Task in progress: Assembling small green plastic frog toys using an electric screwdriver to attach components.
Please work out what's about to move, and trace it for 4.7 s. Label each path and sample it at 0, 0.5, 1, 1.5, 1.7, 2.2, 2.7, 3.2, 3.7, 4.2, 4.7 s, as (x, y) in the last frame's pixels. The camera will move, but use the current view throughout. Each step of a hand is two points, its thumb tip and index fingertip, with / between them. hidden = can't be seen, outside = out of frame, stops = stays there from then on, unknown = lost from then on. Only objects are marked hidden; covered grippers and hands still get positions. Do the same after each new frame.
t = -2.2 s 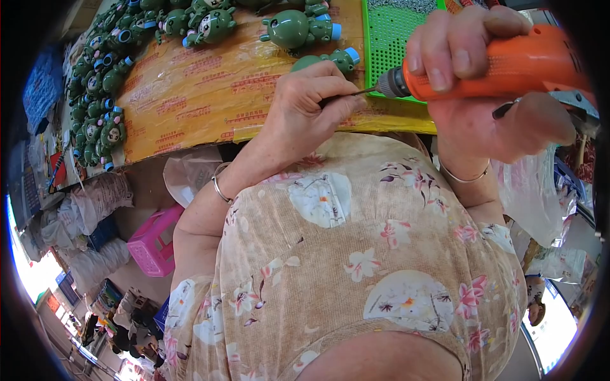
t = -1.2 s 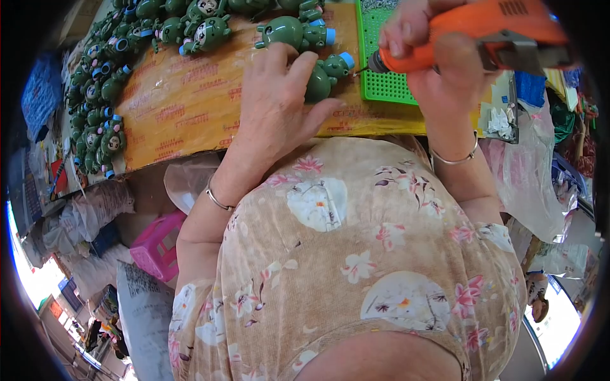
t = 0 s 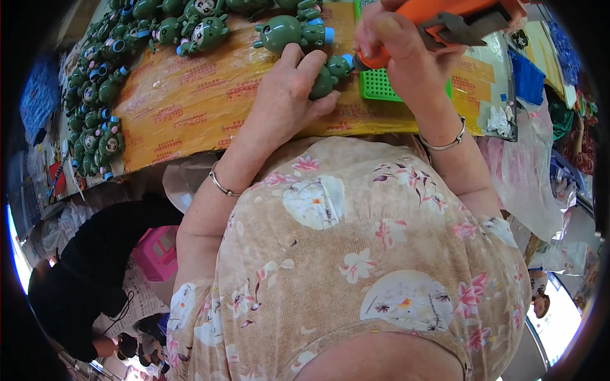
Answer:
orange electric screwdriver: (438, 24) (468, 18) (466, 19) (458, 17) (460, 19) (474, 30) (433, 10) (421, 11) (454, 18) (454, 14) (450, 13)
green plastic frog toy: (324, 76) (325, 75) (323, 77) (316, 92) (313, 91) (323, 82) stops
left hand: (331, 95)/(323, 58) (328, 99)/(321, 53) (328, 101)/(320, 56) (316, 93)/(320, 64) (322, 93)/(296, 60) (336, 102)/(316, 66) (338, 105)/(324, 71) (340, 106)/(325, 72) (335, 107)/(322, 70) stops
right hand: (386, 56)/(418, 17) outside (442, 1)/outside outside (435, 0)/outside outside (366, 25)/outside (332, 6)/outside outside outside outside

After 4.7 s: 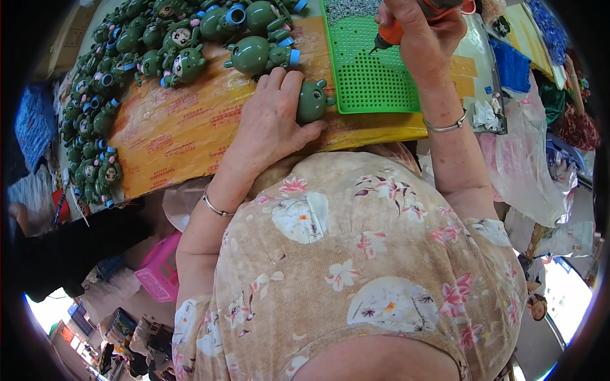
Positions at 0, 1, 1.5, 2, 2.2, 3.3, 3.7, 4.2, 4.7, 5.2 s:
orange electric screwdriver: (419, 14) (430, 34) (400, 34) (479, 55) (477, 54) (400, 34) (401, 36) (415, 37) (392, 12) (368, 20)
green plastic frog toy: (306, 101) (305, 94) (307, 94) (294, 107) (269, 82) (186, 211) hidden hidden hidden hidden
left hand: (314, 123)/(300, 85) (317, 109)/(297, 83) (316, 109)/(298, 84) (306, 131)/(292, 94) (274, 98)/(267, 54) (196, 236)/(192, 204) (224, 199)/(213, 197) (333, 149)/(336, 114) (333, 115)/(320, 106) (166, 112)/(141, 111)
right hand: outside (327, 58)/(380, 8) (302, 61)/(337, 16) (451, 78)/(434, 21) (424, 76)/(425, 19) (421, 36)/(386, 7) (423, 34)/(381, 0) (548, 76)/outside (484, 1)/outside (377, 23)/(336, 7)

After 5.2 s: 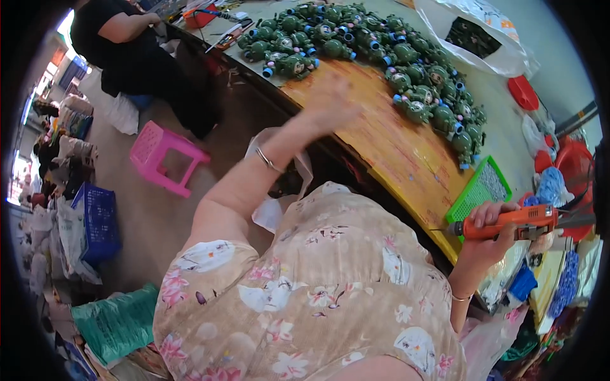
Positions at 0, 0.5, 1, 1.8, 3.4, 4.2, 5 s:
orange electric screwdriver: (510, 222) (514, 202) (507, 181) (507, 190) (530, 230) (517, 202) (516, 199)
bunch of green frog toys: (289, 50) (284, 56) (314, 63) (392, 80) (429, 84) stops
green plastic frog toy: hidden hidden hidden hidden (417, 173) (422, 188) (427, 193)
left hand: (358, 110)/(348, 84) (248, 35)/(235, 32) (288, 43)/(278, 45) (363, 63)/(337, 53) (415, 170)/(434, 159) (414, 201)/(433, 178) (419, 207)/(436, 180)
right hand: (514, 227)/(504, 202) (507, 200)/(511, 186) (493, 184)/(500, 168) (493, 185)/(505, 171) (518, 216)/(525, 209) (502, 182)/(512, 184) (509, 200)/(518, 195)

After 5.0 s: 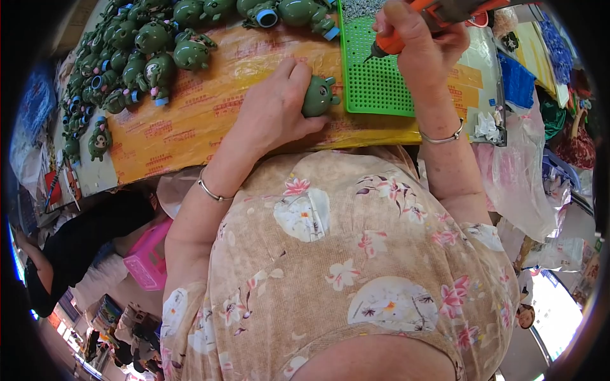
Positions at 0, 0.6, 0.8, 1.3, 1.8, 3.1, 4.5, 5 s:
orange electric screwdriver: (434, 17) (424, 21) (416, 20) (405, 23) (423, 15) (457, 44) (430, 19) (428, 18)
green plastic frog toy: (311, 96) (314, 96) (314, 96) (315, 97) (315, 92) (317, 88) (299, 102) (309, 101)
right hand: (422, 28)/(431, 7) (378, 61)/outside (362, 53)/outside (307, 42)/(346, 2) outside (363, 46)/(413, 6) outside (431, 14)/(436, 1)

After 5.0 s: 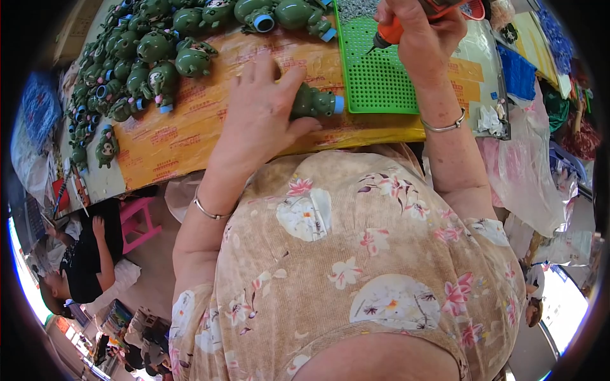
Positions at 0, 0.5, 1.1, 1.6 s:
orange electric screwdriver: (419, 13) (444, 30) (417, 29) (421, 10)
green plastic frog toy: (310, 102) (315, 100) (319, 99) (314, 90)
left hand: (304, 114)/(303, 76) (320, 112)/(313, 86) (323, 112)/(312, 87) (319, 113)/(304, 79)
right hand: (422, 8)/outside (362, 35)/outside (337, 66)/(370, 20) outside

